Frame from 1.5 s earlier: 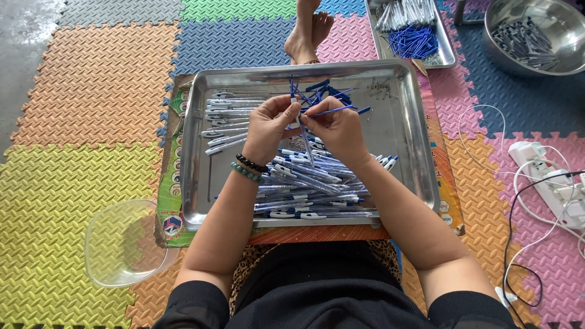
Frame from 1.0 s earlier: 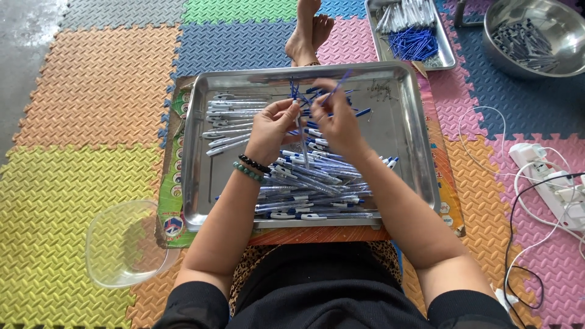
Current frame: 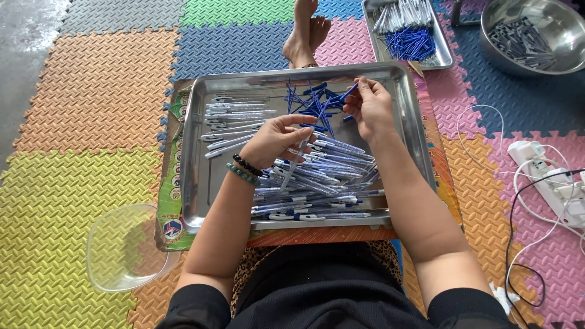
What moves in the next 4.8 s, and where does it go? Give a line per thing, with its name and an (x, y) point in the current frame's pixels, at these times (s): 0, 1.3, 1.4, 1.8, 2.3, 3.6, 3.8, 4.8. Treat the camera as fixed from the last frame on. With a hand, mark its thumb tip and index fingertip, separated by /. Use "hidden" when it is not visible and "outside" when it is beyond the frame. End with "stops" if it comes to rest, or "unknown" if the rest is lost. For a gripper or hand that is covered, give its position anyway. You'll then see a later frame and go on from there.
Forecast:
clear pen barrel with white clip: (294, 163) (294, 135) (288, 132) (244, 109) hidden hidden hidden hidden
thin blue ink refill: hidden (310, 124) (310, 124) (372, 82) (384, 75) (332, 101) (329, 102) (329, 107)
left hand: (308, 130)/(313, 119) (301, 122)/(298, 128) (299, 120)/(296, 126) (215, 94)/(214, 91) (294, 125)/(299, 120) (293, 106)/(300, 92) (295, 107)/(300, 93) (297, 110)/(301, 97)
right hand: (366, 77)/(359, 82) (312, 116)/(308, 121) (313, 116)/(308, 119) (372, 78)/(371, 80) (388, 66)/(383, 72) (311, 113)/(316, 105) (310, 115)/(315, 106) (305, 121)/(304, 116)

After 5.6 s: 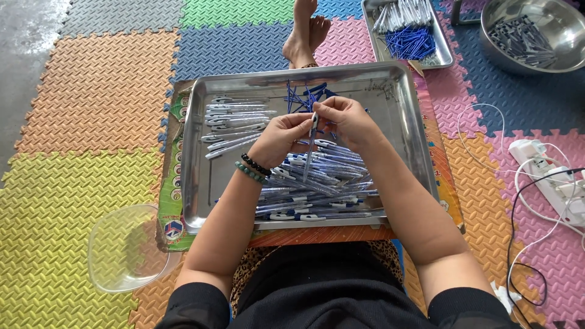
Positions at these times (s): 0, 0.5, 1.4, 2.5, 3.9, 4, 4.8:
clear pen barrel with white clip: (310, 146) (298, 131) (304, 135) (305, 136) (301, 155) (298, 140) (280, 131)
thin blue ink refill: (316, 112) (310, 115) (328, 96) (323, 109) hidden hidden hidden
left hand: (308, 122)/(316, 114) (291, 109)/(296, 101) (294, 110)/(301, 102) (296, 111)/(300, 103) (306, 126)/(312, 114) (297, 116)/(304, 111) (293, 112)/(301, 111)
right hand: (314, 104)/(317, 110) (309, 119)/(321, 125) (305, 116)/(307, 109) (302, 124)/(305, 117) (341, 88)/(344, 90) (326, 97)/(321, 104) (327, 102)/(314, 105)

